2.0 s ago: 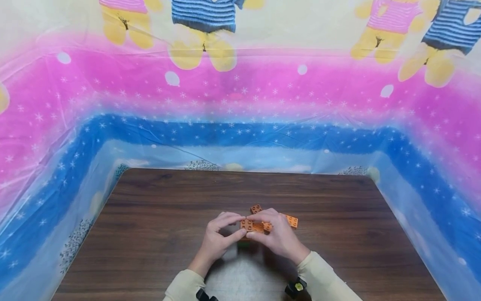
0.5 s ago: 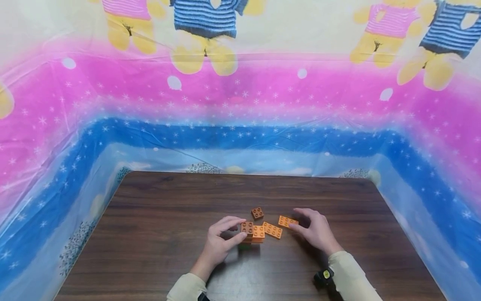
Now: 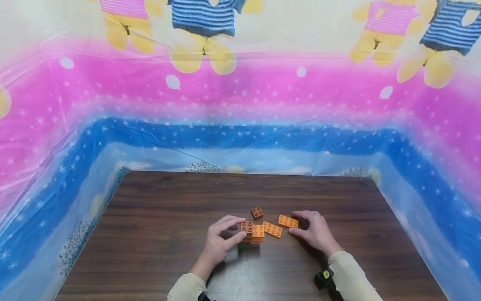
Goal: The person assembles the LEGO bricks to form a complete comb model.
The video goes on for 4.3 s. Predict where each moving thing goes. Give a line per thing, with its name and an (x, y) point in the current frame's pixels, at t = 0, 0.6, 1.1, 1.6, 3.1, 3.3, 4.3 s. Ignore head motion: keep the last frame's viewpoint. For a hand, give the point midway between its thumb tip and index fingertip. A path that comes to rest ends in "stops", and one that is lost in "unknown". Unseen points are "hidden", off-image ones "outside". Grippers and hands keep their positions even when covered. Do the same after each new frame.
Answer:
long orange LEGO brick: (288, 222) (288, 221) (288, 221) (289, 220) (274, 216) (269, 216) (254, 225)
right hand: (284, 218) (283, 218) (282, 218) (283, 218) (269, 214) (265, 214) (251, 220)

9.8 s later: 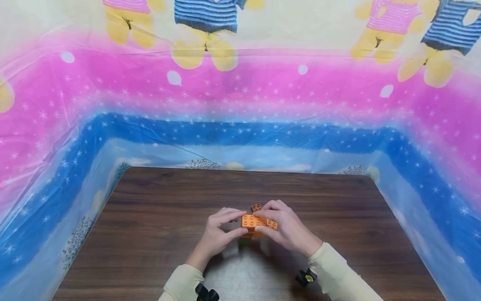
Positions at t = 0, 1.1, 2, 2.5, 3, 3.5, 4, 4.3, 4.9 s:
right hand: (249, 218) (249, 218) (250, 218) (270, 203) (269, 209) (262, 206) (257, 203) (255, 204) (251, 205)

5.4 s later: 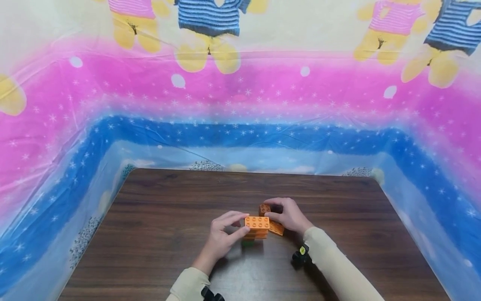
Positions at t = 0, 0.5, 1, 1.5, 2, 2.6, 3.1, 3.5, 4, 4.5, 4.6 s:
small brown square LEGO brick: (265, 210) (269, 204) (265, 204) (258, 210) (254, 215) (252, 218) stops
right hand: (259, 206) (262, 202) (259, 202) (251, 208) (247, 212) (246, 216) stops

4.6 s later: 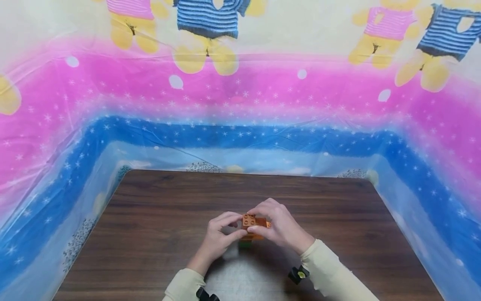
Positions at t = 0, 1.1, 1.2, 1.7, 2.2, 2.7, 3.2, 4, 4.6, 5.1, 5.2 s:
long orange LEGO brick: (268, 225) (268, 225) (268, 225) (268, 225) (268, 225) (274, 228) (274, 228) (278, 221) (280, 213) (275, 208) (273, 208)
right hand: (242, 219) (266, 202) (268, 202) (269, 209) (267, 216) (263, 224) (264, 225) (268, 219) (270, 210) (265, 206) (263, 206)

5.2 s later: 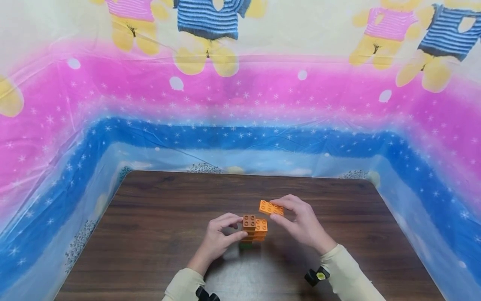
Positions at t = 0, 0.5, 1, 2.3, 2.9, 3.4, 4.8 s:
long orange LEGO brick: (258, 226) (258, 226) (258, 226) (258, 226) (258, 226) (258, 226) (250, 215)
small brown square LEGO brick: (250, 222) (250, 222) (250, 222) (250, 222) (250, 222) (250, 222) (245, 211)
long orange LEGO brick: (271, 209) (261, 215) (258, 218) (256, 218) (256, 219) (256, 219) (250, 204)
left hand: (242, 223) (242, 223) (241, 223) (241, 223) (241, 223) (242, 223) (237, 213)
right hand: (264, 207) (255, 211) (252, 213) (249, 216) (249, 217) (249, 218) (256, 204)

